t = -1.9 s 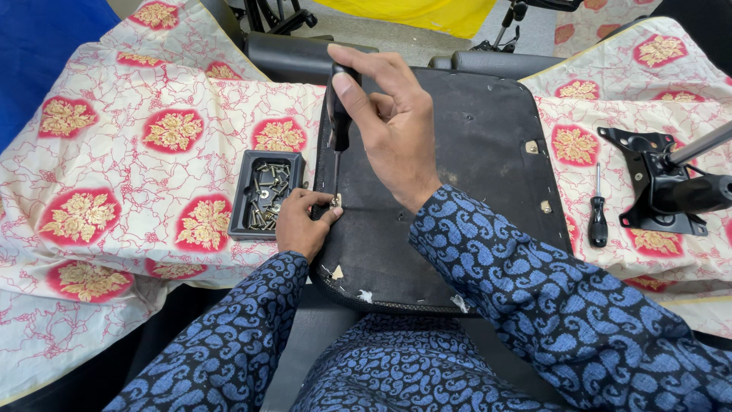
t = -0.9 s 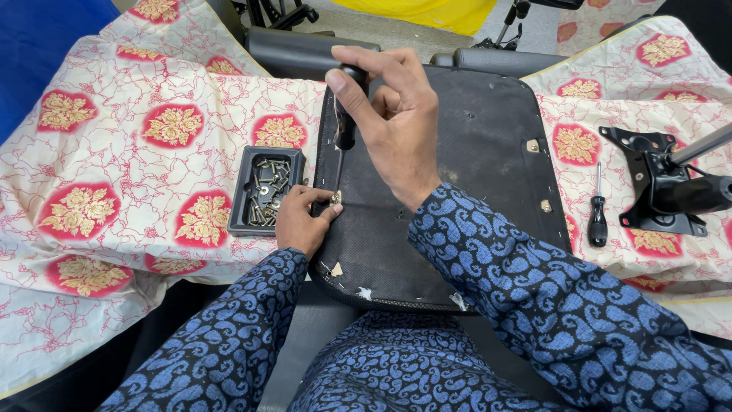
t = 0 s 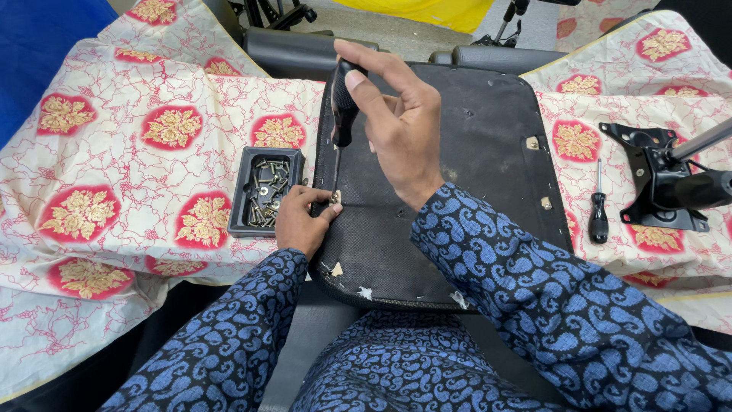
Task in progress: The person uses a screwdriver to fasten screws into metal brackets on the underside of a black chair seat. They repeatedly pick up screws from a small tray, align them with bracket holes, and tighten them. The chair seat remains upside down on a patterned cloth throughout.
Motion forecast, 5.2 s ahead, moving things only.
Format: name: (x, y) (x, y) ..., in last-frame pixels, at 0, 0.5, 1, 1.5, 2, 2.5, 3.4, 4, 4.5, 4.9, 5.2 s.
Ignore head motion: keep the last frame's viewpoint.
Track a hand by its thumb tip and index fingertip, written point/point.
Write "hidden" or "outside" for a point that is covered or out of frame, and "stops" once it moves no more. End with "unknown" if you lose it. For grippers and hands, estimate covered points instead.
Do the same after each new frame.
right hand: (353, 84)/(341, 57) (353, 87)/(341, 56) (348, 82)/(344, 58) (350, 78)/(348, 44) (347, 83)/(347, 51) (348, 86)/(351, 52) (335, 91)/(333, 67) (344, 83)/(340, 66) (343, 86)/(339, 63) (350, 82)/(339, 52) (334, 85)/(337, 52)

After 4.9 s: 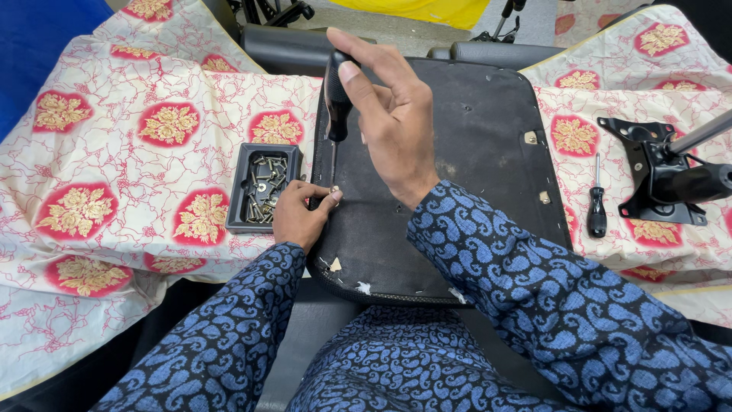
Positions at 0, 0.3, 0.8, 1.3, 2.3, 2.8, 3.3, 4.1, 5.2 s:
large black-handled screwdriver: (336, 130) (337, 132) (338, 132) (341, 128) (340, 128) (345, 130) (346, 129) (405, 99) (425, 165)
right hand: (347, 74)/(336, 44) (331, 77)/(333, 44) (330, 78)/(332, 45) (345, 75)/(340, 41) (346, 69)/(339, 38) (343, 66)/(340, 38) (336, 70)/(343, 36) (471, 51)/(477, 37) (333, 198)/(335, 190)

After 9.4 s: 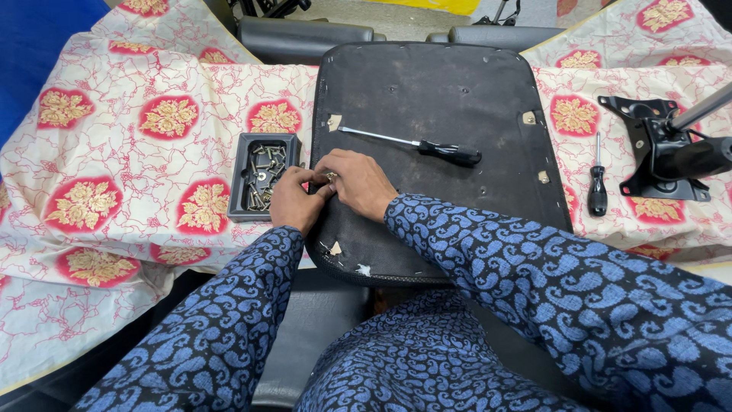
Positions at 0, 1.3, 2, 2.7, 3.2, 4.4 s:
small metal screw: (329, 177) (322, 177) (317, 178) (308, 178) (315, 176) (324, 211)
left hand: (335, 188)/(324, 181) (335, 181)/(323, 179) (329, 183)/(315, 185) (319, 185)/(307, 175) (325, 182)/(309, 174) (314, 205)/(325, 203)
right hand: (333, 178)/(321, 171) (401, 189)/(396, 186) (432, 205)/(427, 200) (456, 227)/(453, 220) (461, 221)/(459, 215) (349, 209)/(346, 193)

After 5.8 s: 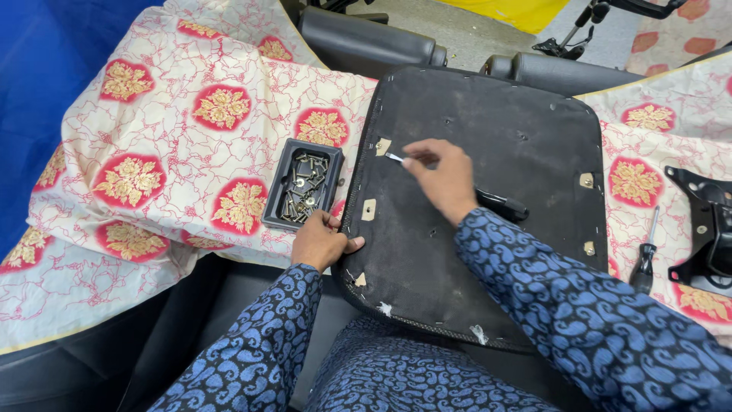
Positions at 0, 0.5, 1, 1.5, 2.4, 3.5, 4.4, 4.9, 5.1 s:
large black-handled screwdriver: (480, 197) (458, 188) (476, 146) (431, 173) (432, 178) (420, 173) (423, 160) stops
left hand: (361, 244)/(332, 231) (368, 207)/(354, 177) (386, 174)/(377, 169) (382, 176)/(373, 161) (381, 170)/(372, 162) (380, 175)/(374, 162) (377, 181)/(371, 160) stops
right hand: (407, 161)/(407, 148) (474, 209)/(478, 186) (465, 96)/(511, 43) (404, 102)/(442, 34) (391, 113)/(418, 40) (394, 108)/(424, 34) (404, 53)/(415, 10) (405, 56)/(419, 16) (412, 59)/(414, 11)

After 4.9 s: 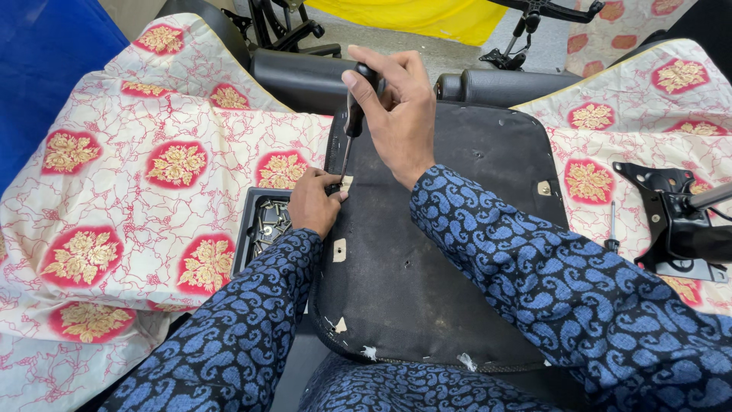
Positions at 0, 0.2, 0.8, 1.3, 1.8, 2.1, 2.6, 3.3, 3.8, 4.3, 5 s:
right hand: (346, 79)/(352, 48) (351, 80)/(347, 45) (363, 77)/(351, 51) (357, 72)/(349, 39) (362, 72)/(350, 41) (347, 69)/(345, 43) (342, 71)/(344, 46) (342, 71)/(339, 42) (337, 78)/(337, 48) (343, 73)/(347, 55) (348, 71)/(347, 41)

